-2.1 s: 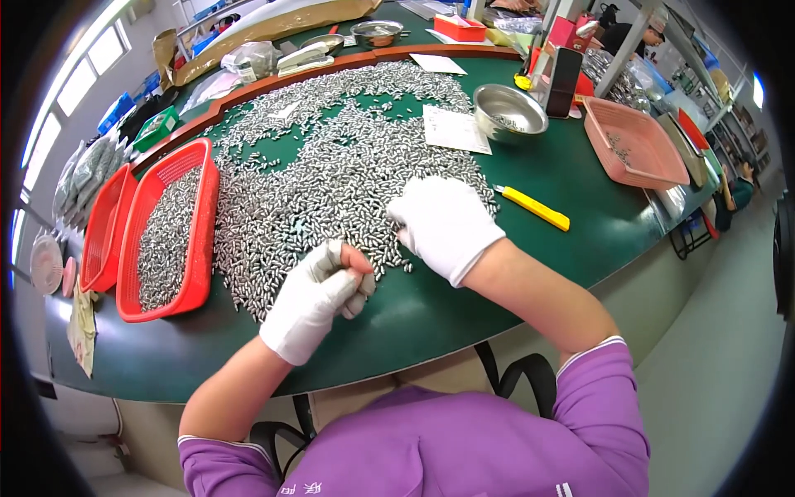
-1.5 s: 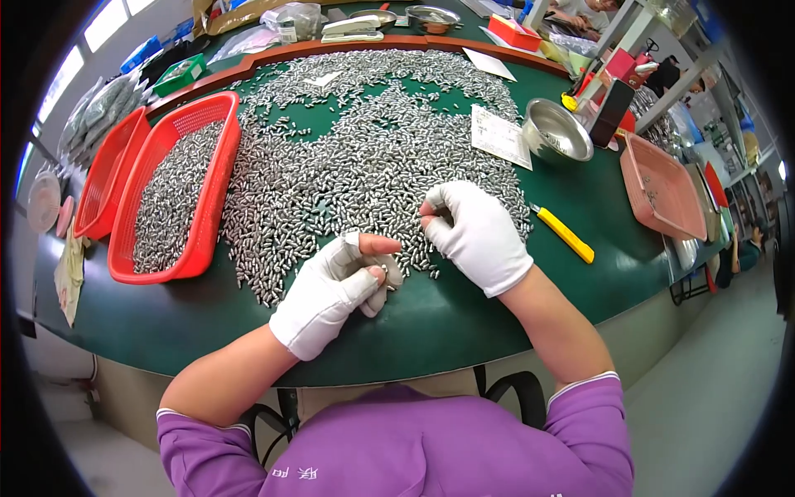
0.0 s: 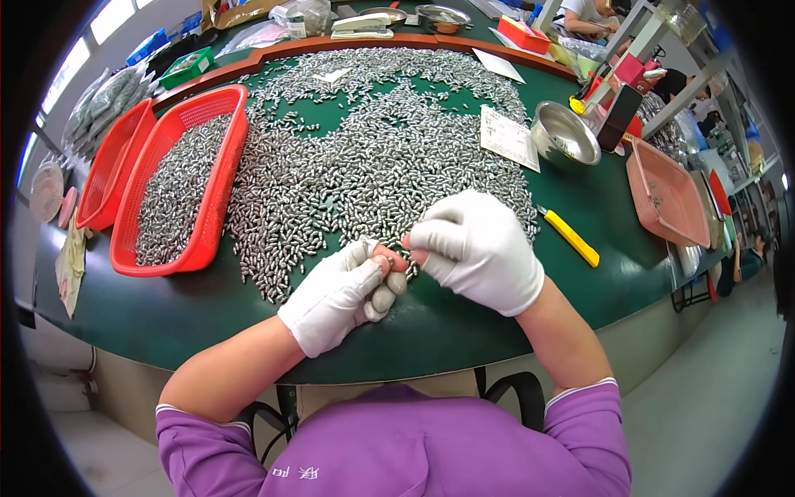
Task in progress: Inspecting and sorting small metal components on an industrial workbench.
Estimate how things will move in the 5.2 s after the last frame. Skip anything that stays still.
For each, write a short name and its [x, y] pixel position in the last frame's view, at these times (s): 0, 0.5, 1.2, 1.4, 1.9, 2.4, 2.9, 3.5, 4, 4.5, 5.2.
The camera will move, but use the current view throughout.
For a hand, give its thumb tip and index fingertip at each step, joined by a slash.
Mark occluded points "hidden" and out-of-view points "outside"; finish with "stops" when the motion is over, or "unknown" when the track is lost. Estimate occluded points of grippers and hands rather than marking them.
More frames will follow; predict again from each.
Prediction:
yellow utility knife: [570, 236] [570, 236] [570, 236] [570, 236] [570, 236] [570, 236] [563, 232] [447, 362] [425, 354] stops
small silver metal component: hidden hidden hidden hidden hidden [378, 257] [396, 330] [397, 327] [396, 330] [398, 332] [269, 288]
left hand: [387, 254]/[394, 264] [390, 272]/[390, 265] [386, 266]/[391, 261] [385, 261]/[390, 260] [382, 261]/[388, 261] [371, 249]/[374, 253] [386, 331]/[385, 326] [383, 330]/[387, 325] [380, 332]/[382, 331] [384, 336]/[386, 332] [268, 291]/[270, 280]
right hand: [419, 254]/[417, 243] [454, 253]/[451, 248] [414, 255]/[410, 235] [405, 276]/[396, 259] [406, 275]/[396, 258] [425, 242]/[425, 232] [564, 245]/[577, 231] [470, 396]/[461, 343] [457, 399]/[431, 347] [461, 400]/[434, 348] [440, 336]/[434, 301]

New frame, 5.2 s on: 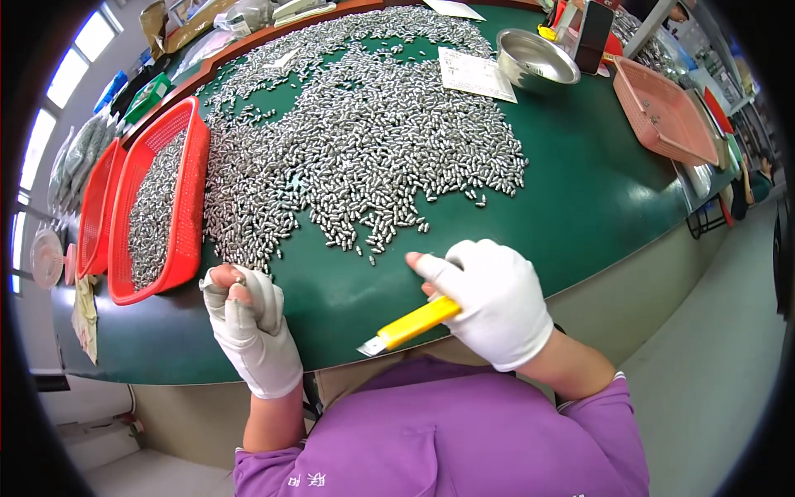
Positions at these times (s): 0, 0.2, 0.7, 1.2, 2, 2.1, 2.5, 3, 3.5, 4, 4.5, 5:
yellow utility knife: [420, 322] [395, 307] [422, 316] [412, 299] [468, 307] [455, 295] [603, 256] [597, 188] [633, 240] [452, 334] [328, 354] [393, 384]
small silver metal component: [240, 281] [229, 289] [238, 293] [246, 294] [258, 290] [254, 288] [248, 291] [215, 284] [183, 274] [143, 241] [151, 239] [159, 232]
left hand: [238, 284]/[241, 273] [221, 292]/[224, 283] [230, 297]/[234, 290] [238, 298]/[242, 293] [253, 292]/[253, 282] [251, 291]/[250, 281] [239, 296]/[242, 286] [205, 290]/[211, 282] [176, 281]/[181, 275] [134, 246]/[141, 237] [144, 242]/[152, 238] [151, 236]/[159, 229]
right hand: [436, 298]/[421, 261] [429, 287]/[397, 252] [453, 301]/[433, 258] [448, 294]/[429, 254] [495, 295]/[477, 259] [483, 286]/[466, 248] [617, 267]/[611, 251] [597, 200]/[594, 173] [645, 252]/[639, 232] [440, 305]/[427, 282] [372, 324]/[326, 303] [433, 347]/[385, 325]

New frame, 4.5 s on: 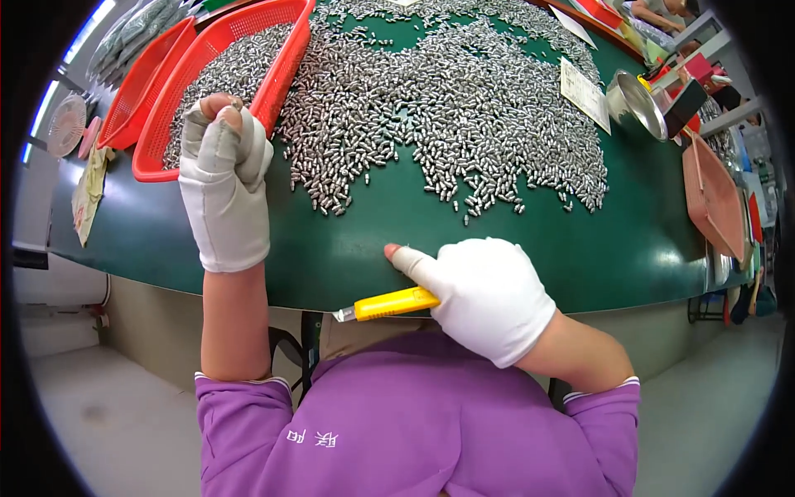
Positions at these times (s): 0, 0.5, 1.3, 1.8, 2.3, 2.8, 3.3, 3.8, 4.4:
yellow utility knife: [395, 303] [447, 352] [690, 286] [676, 261] [657, 231] stops
small silver metal component: [236, 104] [245, 102] [419, 128] hidden hidden hidden hidden hidden hidden
left hand: [225, 105]/[238, 104] [233, 103]/[246, 99] [410, 117]/[406, 128] [445, 155]/[450, 143] [440, 175]/[444, 170] [452, 173]/[455, 168] [456, 178]/[458, 179] [451, 170]/[450, 174] [447, 167]/[448, 170]
right hand: [436, 285]/[396, 249] [484, 326]/[450, 290] [677, 290]/[705, 278] [610, 177]/[617, 168] [494, 156]/[497, 150] [481, 165]/[485, 154] [463, 187]/[463, 169] [470, 181]/[471, 163] [483, 167]/[482, 151]

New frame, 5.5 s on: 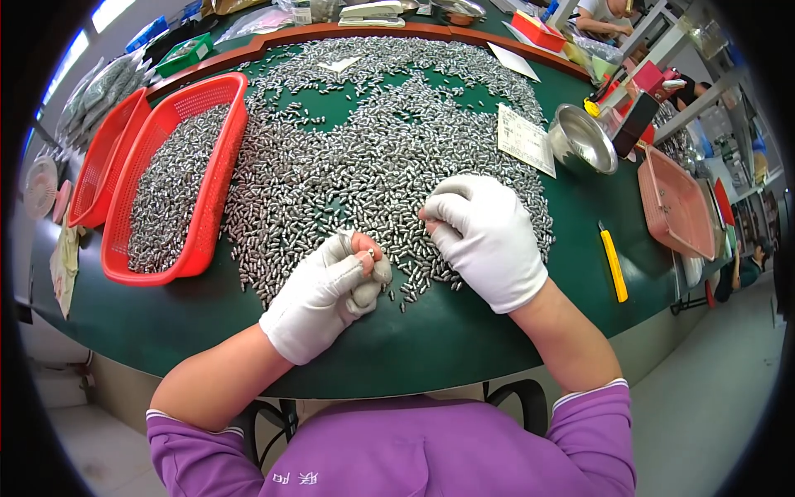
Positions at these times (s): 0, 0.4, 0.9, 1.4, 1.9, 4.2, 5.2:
yellow utility knife: [612, 263] [612, 263] [612, 263] [607, 247] [550, 329] [610, 257] [610, 257]
left hand: [365, 251]/[371, 252] [354, 237]/[361, 243] [163, 168]/[160, 167] [365, 344]/[371, 357] [379, 344]/[385, 340] [365, 243]/[371, 240] [373, 258]/[380, 253]
right hand: [436, 222]/[433, 214] [428, 221]/[427, 210] [429, 210]/[428, 202] [611, 257]/[624, 242] [551, 355]/[552, 318] [429, 277]/[434, 263] [427, 269]/[430, 259]

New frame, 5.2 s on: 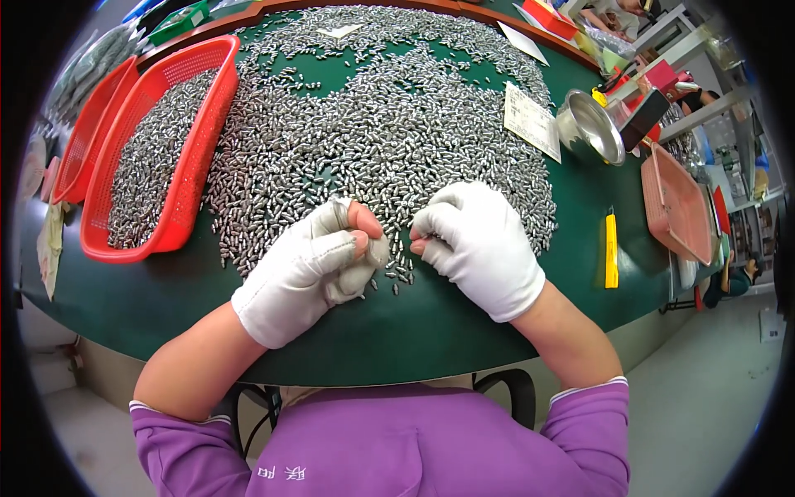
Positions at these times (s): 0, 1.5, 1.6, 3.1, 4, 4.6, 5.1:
left hand: [366, 233]/[373, 228] [404, 265]/[396, 267] [399, 258]/[394, 264] [381, 240]/[387, 247] [382, 242]/[383, 240] [385, 257]/[391, 238] [403, 267]/[394, 255]
right hand: [422, 249]/[426, 237] [408, 271]/[415, 252] [411, 265]/[417, 246] [426, 240]/[426, 228] [432, 234]/[433, 224] [423, 239]/[426, 230] [406, 259]/[409, 245]

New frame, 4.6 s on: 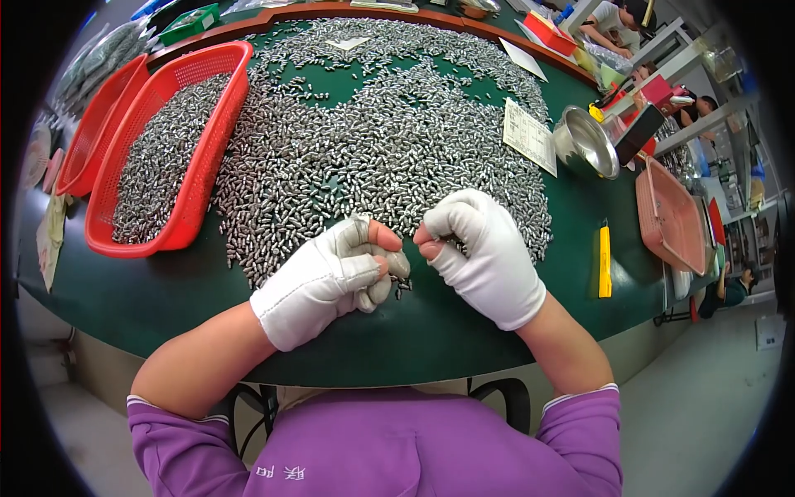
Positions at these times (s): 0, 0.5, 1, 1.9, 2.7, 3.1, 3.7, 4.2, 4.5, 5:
left hand: [390, 262]/[395, 245] [406, 273]/[398, 262] [401, 261]/[399, 268] [398, 263]/[397, 278] [381, 244]/[378, 227] [380, 243]/[383, 239] [402, 266]/[397, 266] [379, 241]/[391, 239] [402, 261]/[400, 260] [398, 257]/[399, 264]
right hand: [425, 246]/[428, 238] [409, 265]/[412, 252] [412, 271]/[416, 257] [414, 269]/[416, 257] [451, 220]/[448, 214] [434, 247]/[438, 241] [417, 256]/[418, 245] [432, 246]/[430, 237] [416, 262]/[425, 247] [419, 260]/[423, 244]

